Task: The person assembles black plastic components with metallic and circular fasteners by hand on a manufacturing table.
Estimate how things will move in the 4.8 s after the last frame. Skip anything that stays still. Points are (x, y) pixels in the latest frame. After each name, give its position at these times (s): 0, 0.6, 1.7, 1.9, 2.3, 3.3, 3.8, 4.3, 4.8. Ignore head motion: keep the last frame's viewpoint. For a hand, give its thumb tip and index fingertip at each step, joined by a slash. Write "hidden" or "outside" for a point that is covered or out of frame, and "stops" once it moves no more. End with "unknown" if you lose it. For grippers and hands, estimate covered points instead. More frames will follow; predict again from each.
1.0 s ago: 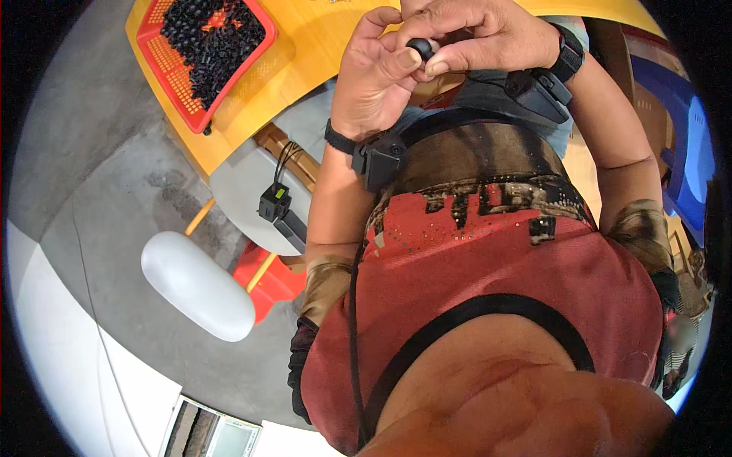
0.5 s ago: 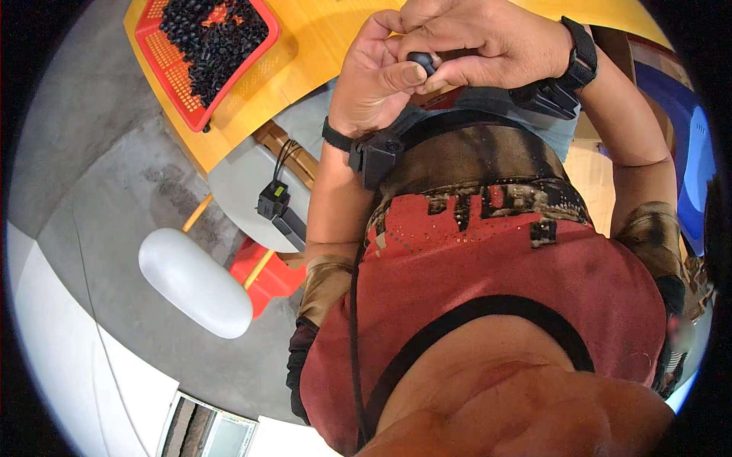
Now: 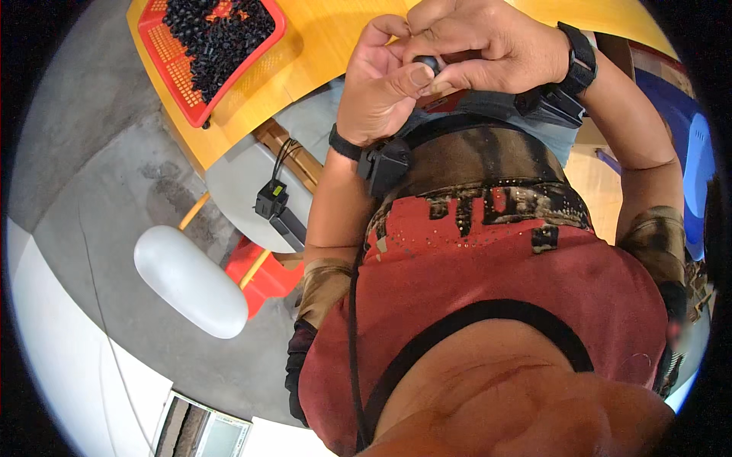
round black plastic cap: (426, 66) (431, 58) (417, 24) outside hidden hidden hidden hidden hidden
left hand: (423, 74)/(410, 26) (398, 54)/(415, 18) (397, 33)/(396, 12) (396, 26)/(395, 11) (375, 25)/(375, 16) (337, 38)/(333, 26) (349, 37)/(347, 26) (200, 72)/(200, 60) (225, 3)/outside
right hand: (440, 93)/(416, 75) (437, 80)/(412, 67) (423, 51)/(408, 29) (446, 6)/outside unknown

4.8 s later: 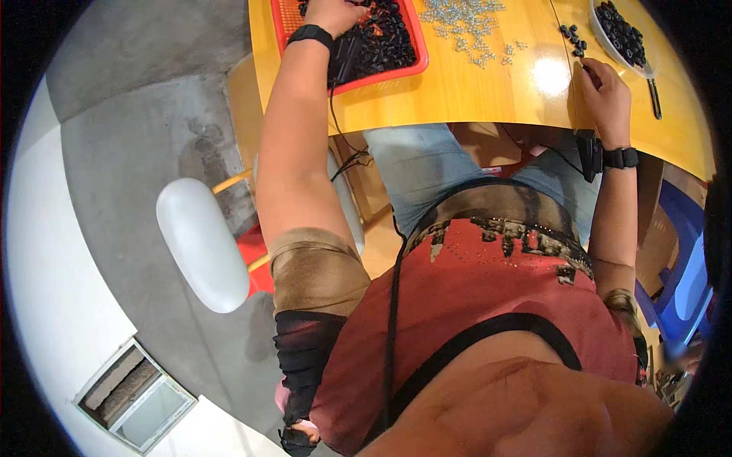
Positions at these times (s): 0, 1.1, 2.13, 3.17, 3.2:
round black plastic cap: hidden (355, 72) (508, 90) (500, 91) (501, 92)
left hand: (360, 9)/(356, 3) (349, 70)/(362, 54) (492, 81)/(505, 86) (482, 82)/(497, 84) (484, 82)/(498, 85)
right hand: (578, 67)/(580, 59) (587, 77)/(591, 68) (507, 102)/(504, 80) (519, 109)/(516, 76) (518, 110)/(515, 76)

